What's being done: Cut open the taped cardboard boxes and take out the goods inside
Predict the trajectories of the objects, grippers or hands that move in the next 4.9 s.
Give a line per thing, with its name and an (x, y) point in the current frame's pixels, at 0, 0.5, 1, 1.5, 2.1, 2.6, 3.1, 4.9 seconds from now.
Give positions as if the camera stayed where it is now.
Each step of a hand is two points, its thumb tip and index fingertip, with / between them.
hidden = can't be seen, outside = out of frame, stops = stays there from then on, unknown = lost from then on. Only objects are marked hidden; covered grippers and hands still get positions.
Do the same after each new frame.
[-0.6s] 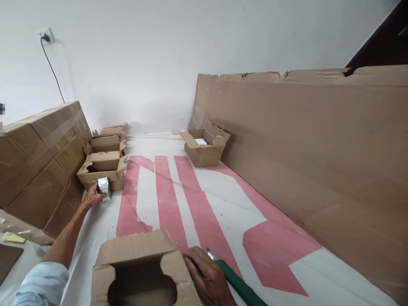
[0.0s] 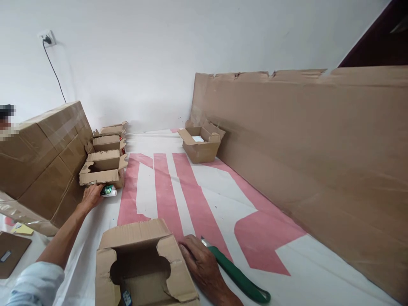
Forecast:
small white and green carton: (109, 190) (113, 190) (106, 202) hidden hidden hidden hidden hidden
open cardboard box: (142, 268) (142, 268) (142, 268) (103, 208) (102, 195) (98, 200) (89, 214) (89, 214)
cardboard box with shiny tape: (11, 253) (11, 253) (11, 253) (11, 253) (11, 253) (11, 253) (11, 253) outside
left hand: (100, 198)/(106, 189) (105, 195)/(109, 184) (122, 274)/(128, 250) (92, 237)/(98, 235) (87, 204)/(92, 200) (86, 213)/(92, 199) (96, 262)/(96, 246) (1, 284)/(25, 250)
right hand: (181, 244)/(178, 250) (180, 243)/(177, 250) (179, 243)/(177, 251) (179, 245)/(176, 251) (179, 243)/(177, 252) (180, 246)/(177, 253) (181, 248)/(177, 252) (184, 262)/(182, 260)

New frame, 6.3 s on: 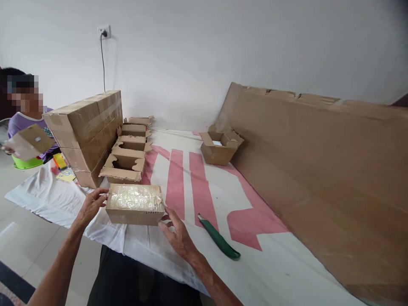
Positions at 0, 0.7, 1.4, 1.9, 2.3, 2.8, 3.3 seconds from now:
cardboard box with shiny tape: (135, 204) (143, 207) (144, 208) (144, 208) (139, 206) (139, 207) (139, 210)
green utility knife: (219, 239) (219, 239) (219, 239) (219, 239) (219, 239) (212, 229) (161, 202)
left hand: (109, 195)/(111, 193) (116, 202)/(114, 201) (117, 205)/(118, 210) (119, 204)/(122, 204) (118, 197)/(119, 197) (120, 206)/(120, 198) (117, 213)/(121, 202)
right hand: (160, 222)/(159, 204) (166, 223)/(165, 205) (166, 228)/(168, 209) (166, 225)/(167, 206) (163, 228)/(162, 209) (216, 237)/(214, 234) (169, 202)/(164, 205)

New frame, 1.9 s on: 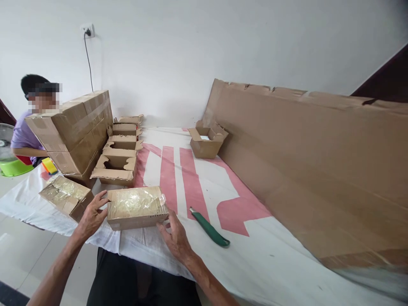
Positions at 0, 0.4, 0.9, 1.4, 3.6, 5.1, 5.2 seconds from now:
green utility knife: (210, 229) (210, 229) (203, 222) (150, 201) (146, 191) (197, 220) (192, 213)
left hand: (111, 206)/(115, 206) (110, 199)/(112, 199) (112, 208)/(113, 200) (110, 215)/(114, 203) (110, 211)/(117, 200) (115, 209)/(117, 191) (115, 208)/(117, 187)
right hand: (159, 222)/(160, 204) (156, 225)/(154, 207) (207, 229)/(205, 227) (159, 200)/(156, 203) (148, 190)/(154, 195) (193, 218)/(189, 211) (179, 208)/(173, 198)

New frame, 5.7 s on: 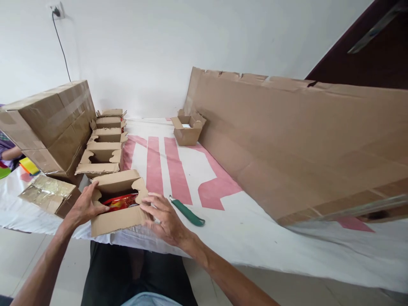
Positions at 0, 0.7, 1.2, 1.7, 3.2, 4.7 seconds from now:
cardboard box with shiny tape: (119, 204) (121, 199) (124, 197) stops
red snack packet: (120, 201) (120, 201) (120, 201) (120, 201) (109, 163) (114, 175)
left hand: (108, 206)/(99, 181) (84, 198)/(90, 181) (96, 201)/(97, 198) (95, 194)/(94, 196) (111, 181)/(113, 171) (107, 157)/(111, 162)
right hand: (140, 221)/(137, 209) (143, 190)/(134, 185) (152, 185)/(148, 186) (138, 196)/(139, 194) (132, 158)/(135, 164) (130, 150)/(132, 157)

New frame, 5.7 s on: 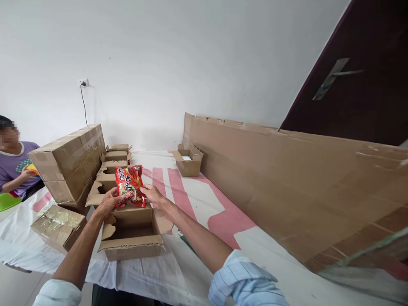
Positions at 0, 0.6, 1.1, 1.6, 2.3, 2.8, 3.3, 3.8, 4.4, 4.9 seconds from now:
open cardboard box: (102, 190) (102, 190) (102, 190) (102, 190) (102, 190) (117, 182) (119, 176) (118, 174) (115, 175) (115, 175)
red snack packet: (130, 186) (132, 186) (130, 176) (129, 175) (180, 181) (174, 197) (174, 200) (174, 201) (172, 200) (172, 198)
open cardboard box: (110, 170) (110, 170) (110, 170) (110, 170) (110, 170) (110, 170) (131, 155) (127, 156) (122, 158) (119, 158)
open cardboard box: (117, 156) (117, 156) (117, 156) (117, 156) (117, 156) (117, 156) (127, 147) (126, 147) (123, 146) (121, 146)
left hand: (128, 196)/(126, 190) (130, 195)/(125, 189) (128, 190)/(124, 180) (127, 189)/(123, 179) unknown
right hand: (135, 188)/(137, 190) (136, 189)/(139, 188) (136, 184)/(137, 179) (136, 183)/(137, 178) (185, 191)/(180, 188) (181, 203)/(175, 202) (181, 204)/(175, 204) (180, 204)/(176, 205) stops

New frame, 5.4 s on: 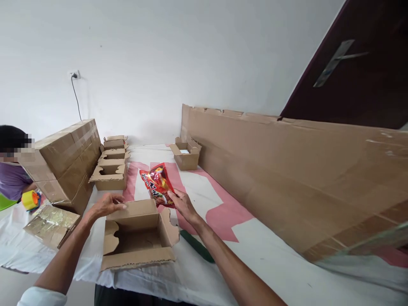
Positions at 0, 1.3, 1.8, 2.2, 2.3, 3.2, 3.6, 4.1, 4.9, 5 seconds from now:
cardboard box with shiny tape: hidden (137, 239) (137, 239) (137, 239) (137, 239) (137, 239) (137, 239) (138, 238) (130, 235) (126, 231)
red snack packet: (159, 185) (113, 185) (113, 185) (112, 184) (112, 184) (110, 190) (111, 188) (111, 189) (108, 193) (108, 193)
right hand: (166, 190)/(163, 194) (162, 209)/(159, 211) (163, 210)/(159, 212) (163, 209)/(159, 212) (162, 209)/(159, 212) (163, 209)/(159, 211) (163, 209)/(160, 212) (161, 215)/(157, 215) unknown

